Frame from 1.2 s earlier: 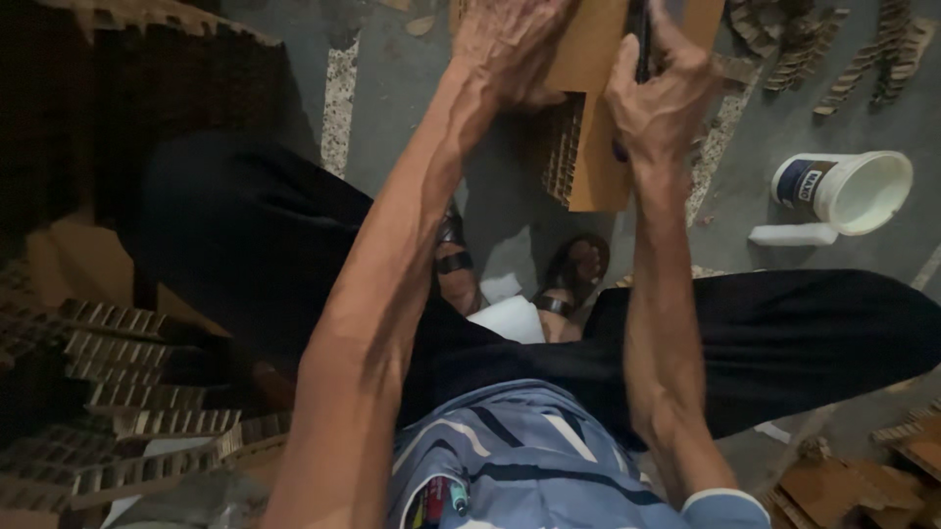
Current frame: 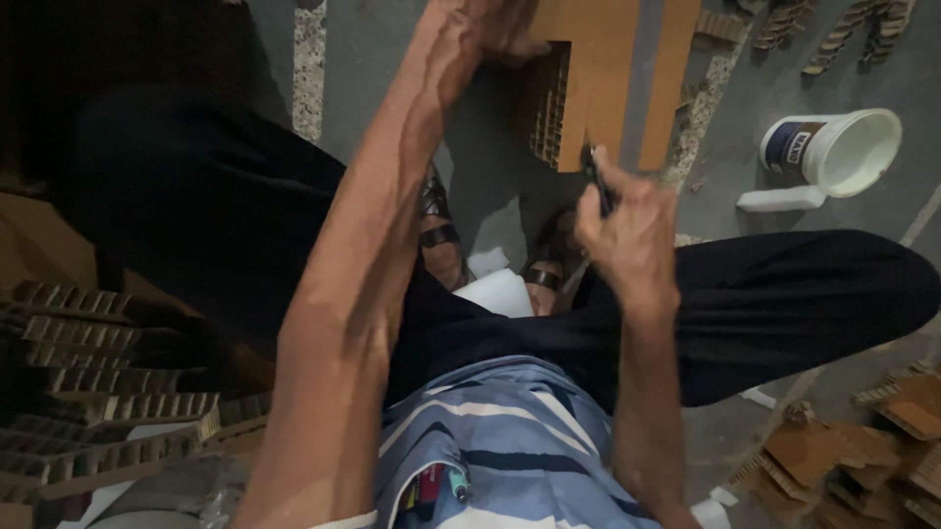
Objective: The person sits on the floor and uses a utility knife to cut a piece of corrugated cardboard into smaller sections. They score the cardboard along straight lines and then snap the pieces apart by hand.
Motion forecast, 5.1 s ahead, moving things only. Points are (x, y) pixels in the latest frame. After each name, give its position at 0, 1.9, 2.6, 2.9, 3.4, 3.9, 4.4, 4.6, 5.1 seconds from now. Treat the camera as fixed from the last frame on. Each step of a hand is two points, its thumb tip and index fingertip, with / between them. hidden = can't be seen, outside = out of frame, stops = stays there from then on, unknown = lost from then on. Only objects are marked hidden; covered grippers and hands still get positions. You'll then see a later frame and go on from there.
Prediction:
utility knife: (595, 179) (620, 47) (595, 117) (603, 164) (683, 213) (660, 189) (664, 108) (641, 64) (642, 57)
steel ruler: (643, 81) (643, 81) (643, 81) (643, 81) (675, 97) (671, 68) (677, 35) outside outside
scored cardboard panel: (595, 44) (595, 44) (595, 44) (595, 44) (634, 54) (641, 107) (594, 72) (584, 72) (569, 74)
left hand: (528, 97)/outside (523, 92)/outside (531, 93)/outside (532, 92)/outside (566, 86)/outside (592, 216)/(530, 93) (525, 198)/(551, 116) (534, 196)/(552, 120) (547, 237)/(554, 117)
right hand: (599, 190)/(601, 158) (604, 0)/outside (589, 105)/(604, 66) (598, 186)/(617, 149) (638, 201)/(658, 201) (619, 176)/(631, 174) (665, 121)/(699, 77) (643, 58)/(671, 16) (636, 48)/(647, 28)

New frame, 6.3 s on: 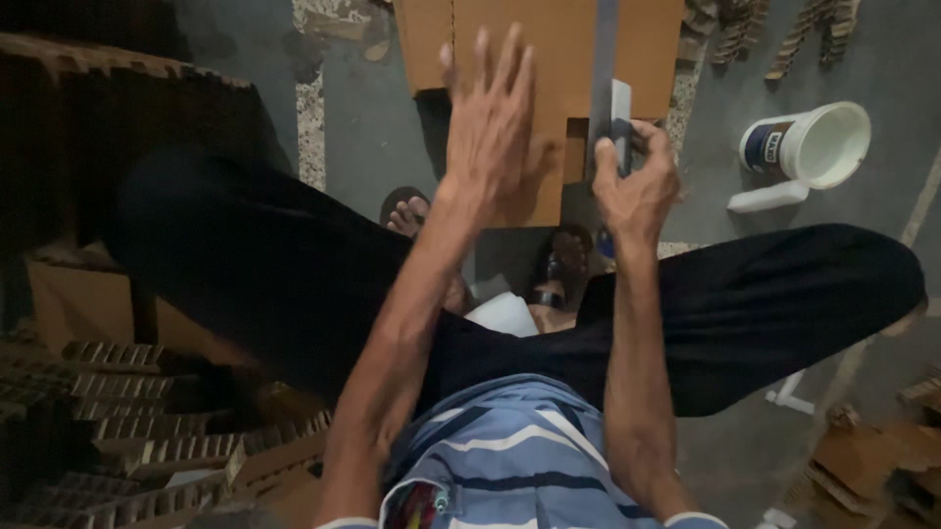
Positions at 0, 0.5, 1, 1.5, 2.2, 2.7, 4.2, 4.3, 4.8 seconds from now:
utility knife: (620, 150) (603, 146) (600, 146) (599, 146) (599, 145) (599, 142) (614, 42) (616, 52) (632, 167)
steel ruler: (604, 62) (590, 57) (589, 56) (589, 55) (590, 56) (590, 58) (585, 72) (587, 71) (602, 72)
scored cardboard panel: (537, 81) (524, 92) (524, 95) (524, 97) (521, 99) (513, 93) (499, 88) (501, 86) (509, 84)
left hand: (559, 159)/(533, 44) (564, 116)/outside (566, 115)/outside (566, 117)/outside (565, 118)/(576, 1) (565, 109)/outside (577, 104)/(585, 2) (576, 99)/(587, 1) (562, 111)/outside
right hand: (608, 142)/(635, 123) (584, 136)/(602, 131) (581, 138)/(597, 133) (580, 138)/(596, 133) (581, 136)/(594, 132) (580, 135)/(596, 131) (609, 31)/(608, 13) (611, 41)/(608, 15) (616, 168)/(633, 144)

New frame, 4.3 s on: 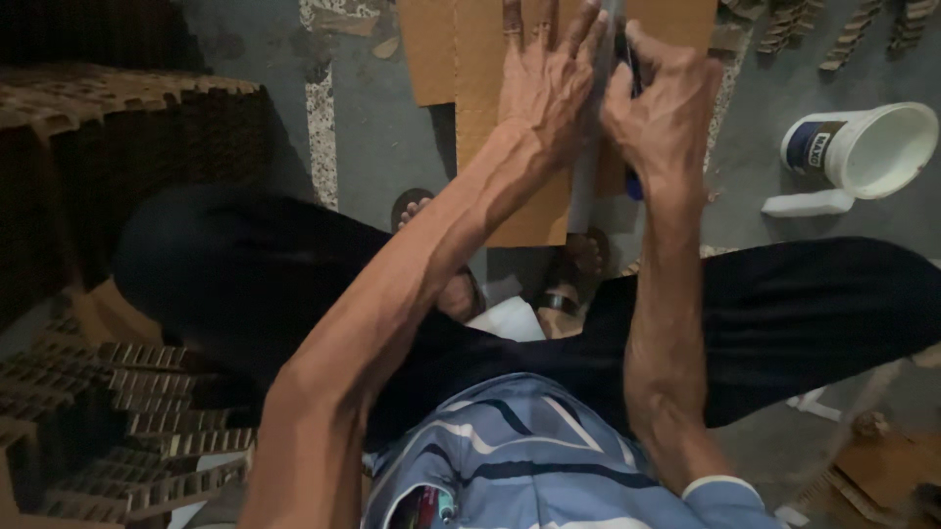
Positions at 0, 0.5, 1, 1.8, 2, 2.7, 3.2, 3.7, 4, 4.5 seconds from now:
utility knife: (632, 73) (649, 212) (679, 205) (635, 114) (637, 114) (645, 80) (626, 142) (619, 171) (630, 173) (638, 197)
steel ruler: (590, 125) (608, 145) (660, 199) (596, 236) stops
scored cardboard panel: (507, 103) (515, 98) (545, 83) (536, 96) (536, 98) (541, 96) (536, 95) (536, 100) (539, 101) (542, 86)
left hand: (590, 114)/(604, 8) (574, 126)/outside (565, 233)/(574, 101) (556, 273)/(571, 128) (557, 273)/(571, 128) (560, 246)/(573, 128) (550, 229)/(570, 123) (545, 206)/(571, 123) (550, 207)/(574, 120) (568, 252)/(571, 122)
right hand: (627, 62)/(625, 32) (627, 200)/(647, 173) (646, 176)/(674, 168) (638, 76)/(648, 44) (639, 75)/(649, 39) (648, 58)/(655, 52) (634, 121)/(640, 85) (626, 151)/(630, 118) (637, 150)/(634, 119) (644, 172)/(642, 141)

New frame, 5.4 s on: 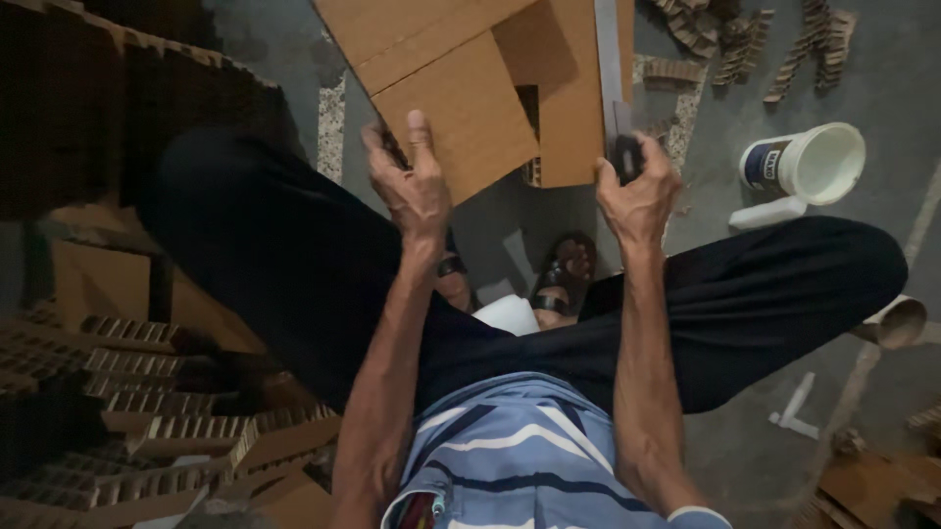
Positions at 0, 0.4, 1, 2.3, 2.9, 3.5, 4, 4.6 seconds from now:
utility knife: (626, 154) (619, 91) hidden (689, 118) (689, 118) (689, 118) hidden hidden
steel ruler: (609, 66) hidden hidden (631, 89) stops
scored cardboard panel: (434, 66) (495, 70) (541, 201) (555, 285) (568, 272) (570, 278) (598, 223) (604, 147)
long honeycomb cardboard strip: hidden hidden hidden (590, 258) (595, 232) (580, 219) (665, 117) (714, 52)
left hand: (419, 120)/(409, 123) (463, 136)/(459, 129) (522, 193)/(518, 170) (576, 320)/(571, 273) (579, 300)/(574, 267) (577, 288)/(577, 249) (589, 222)/(597, 163) (578, 167)/(593, 101)
right hand: (606, 161)/(632, 135) (636, 104)/(653, 70) (653, 246)/(622, 231) (578, 274)/(587, 232) (584, 228)/(585, 219) (590, 246)/(585, 229) (677, 173)/(681, 116) (700, 59)/(698, 58)

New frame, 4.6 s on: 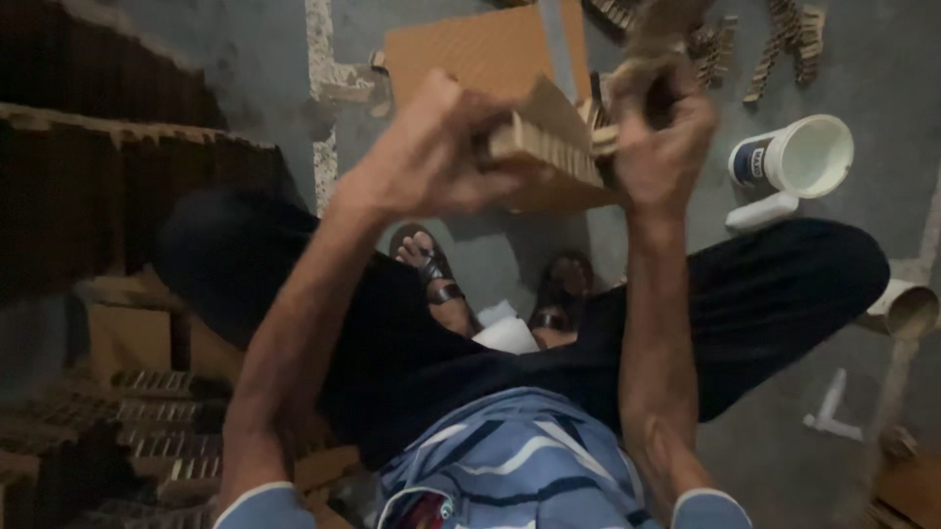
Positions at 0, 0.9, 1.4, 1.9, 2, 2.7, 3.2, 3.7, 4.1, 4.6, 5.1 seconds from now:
scored cardboard panel: (551, 159) (528, 107) (526, 112) (510, 107) (506, 110) (572, 133) (535, 164) (522, 178) (523, 186) (568, 136) (206, 339)
long honeycomb cardboard strip: (647, 66) (630, 94) (633, 97) (637, 82) (664, 89) hidden hidden hidden hidden hidden hidden
short honeycomb cardboard strip: hidden hidden hidden hidden hidden hidden hidden (569, 139) (580, 140) outside hidden
left hand: (528, 178)/(537, 120) (539, 182)/(535, 126) (528, 182)/(522, 111) (518, 159)/(525, 131) (518, 165)/(522, 135) (544, 167)/(536, 115) (550, 173)/(527, 111) (551, 157)/(535, 153) (555, 212)/(556, 146) (533, 195)/(529, 70) (232, 337)/(170, 278)
right hand: (634, 74)/(636, 74) (615, 106)/(612, 100) (666, 45)/(639, 57) (607, 103)/(615, 101) (653, 87)/(670, 84) (705, 129)/(713, 75) (621, 106)/(609, 84) (540, 159)/(573, 108) (604, 121)/(617, 116) (824, 75)/(860, 39) (426, 366)/(408, 325)

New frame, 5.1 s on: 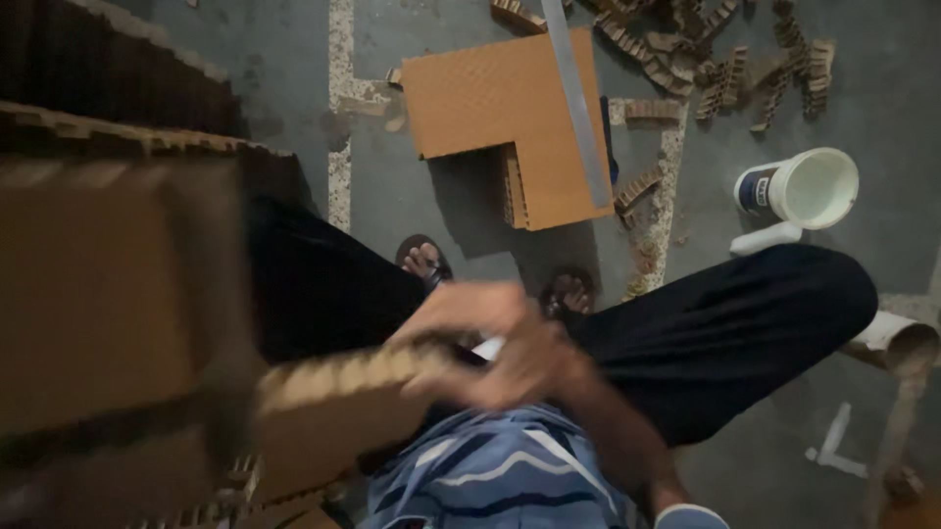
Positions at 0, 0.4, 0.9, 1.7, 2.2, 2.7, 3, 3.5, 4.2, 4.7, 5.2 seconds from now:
steel ruler: (576, 100) (576, 100) (576, 100) (519, 110) (510, 116) (507, 122) (507, 124) (505, 125) (505, 129) stops
scored cardboard panel: (206, 353) (116, 459) (159, 454) stops
left hand: (231, 353)/(174, 293) (230, 420)/(180, 395) (234, 417)/(187, 398) (497, 149)/(475, 40) (503, 163)/(498, 55) (504, 165)/(501, 61) (509, 166)/(499, 60) (507, 171)/(497, 62) (507, 170)/(495, 59) (510, 167)/(477, 51) (509, 168)/(478, 55)
right hand: (418, 388)/(402, 346) (264, 507)/(237, 473) (510, 191)/(511, 175) (536, 204)/(544, 182) (529, 209)/(535, 183) (524, 211)/(534, 185) (524, 214)/(533, 184) (523, 220)/(533, 185) stops

